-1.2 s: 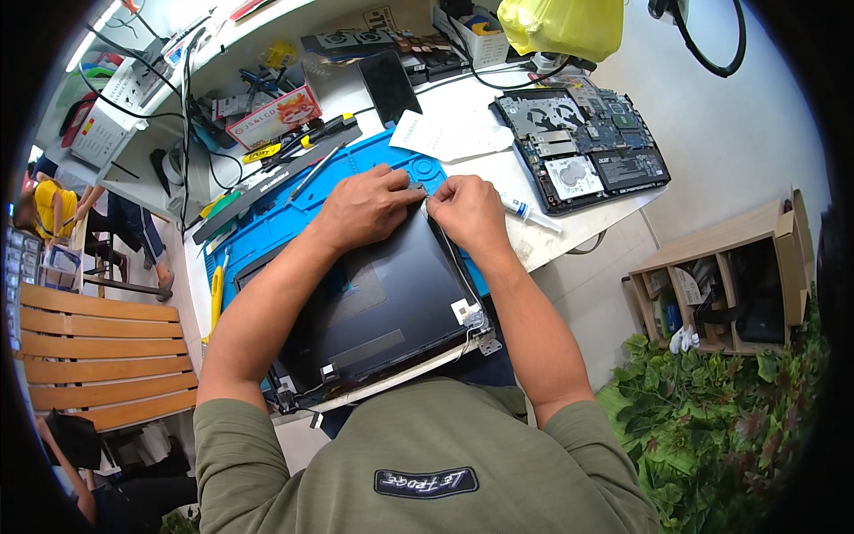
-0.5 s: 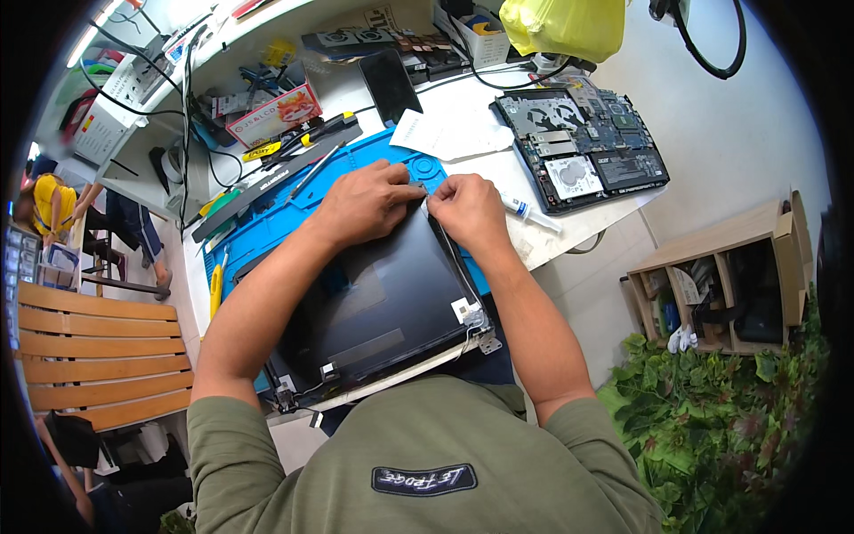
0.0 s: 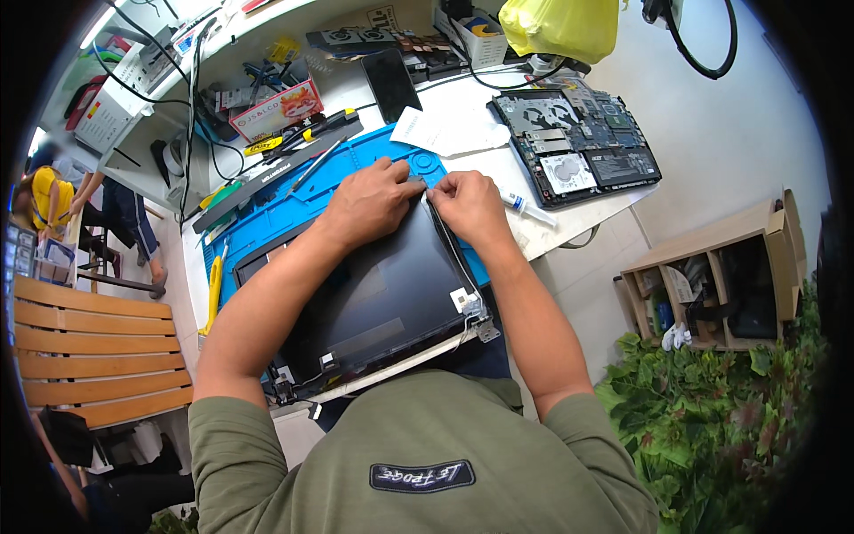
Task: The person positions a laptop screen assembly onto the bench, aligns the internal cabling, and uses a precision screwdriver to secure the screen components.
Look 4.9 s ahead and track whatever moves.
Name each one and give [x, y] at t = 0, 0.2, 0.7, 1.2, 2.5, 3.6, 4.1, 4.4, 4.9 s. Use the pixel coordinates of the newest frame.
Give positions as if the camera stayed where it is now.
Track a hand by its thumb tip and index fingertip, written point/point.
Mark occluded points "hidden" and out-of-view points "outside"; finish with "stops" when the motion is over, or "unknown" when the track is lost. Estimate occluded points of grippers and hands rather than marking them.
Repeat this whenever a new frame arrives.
thin white cable: [451, 250] [448, 250] [450, 253] [451, 257] [453, 252] [429, 107] [426, 131] stops
left hand: [399, 200]/[420, 188] [399, 199]/[421, 187] [400, 195]/[422, 186] [400, 194]/[422, 183] [395, 211]/[415, 189] [440, 173]/[431, 164] [449, 172]/[433, 160] [446, 178]/[435, 160] [280, 193]/[279, 177]
right hand: [434, 192]/[438, 197] [437, 208]/[446, 202] [458, 272]/[472, 259] [473, 279]/[483, 281] [497, 250]/[488, 239] [432, 58]/[424, 53] [547, 264]/[542, 256] [513, 317]/[508, 317] [457, 340]/[463, 307]

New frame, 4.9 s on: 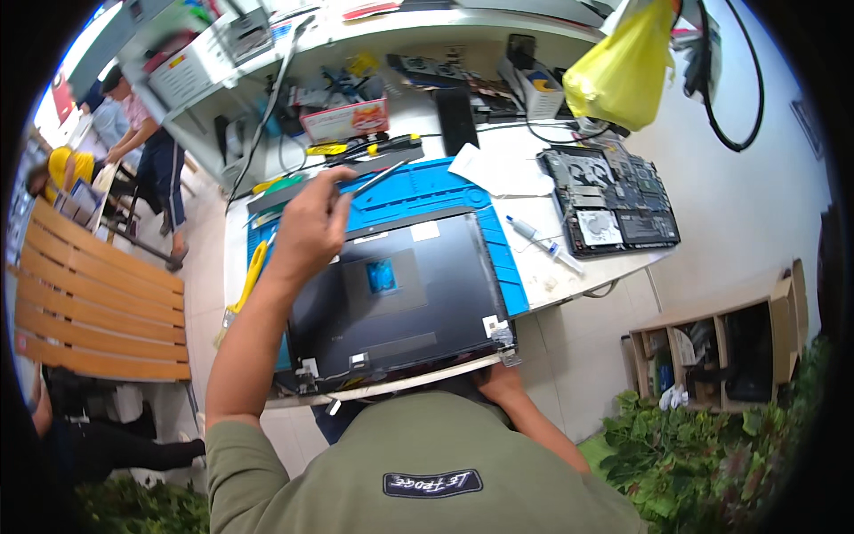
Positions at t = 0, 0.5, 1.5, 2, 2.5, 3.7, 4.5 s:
blue and yellow flat pieces: [540, 81] [540, 81] [540, 81] [540, 81] [540, 81] [540, 81] [564, 51]
left hand: [350, 193]/[354, 178] [347, 238]/[333, 244] [318, 132]/[318, 113] [322, 132]/[320, 129] [321, 138]/[321, 137] [382, 163]/[383, 143] [337, 226]/[334, 206]
right hand: [470, 370]/[481, 340] [471, 331]/[479, 306] [486, 345]/[496, 327] [489, 347]/[499, 332] [492, 350]/[502, 338] [532, 145]/[532, 123] [576, 58]/[575, 68]

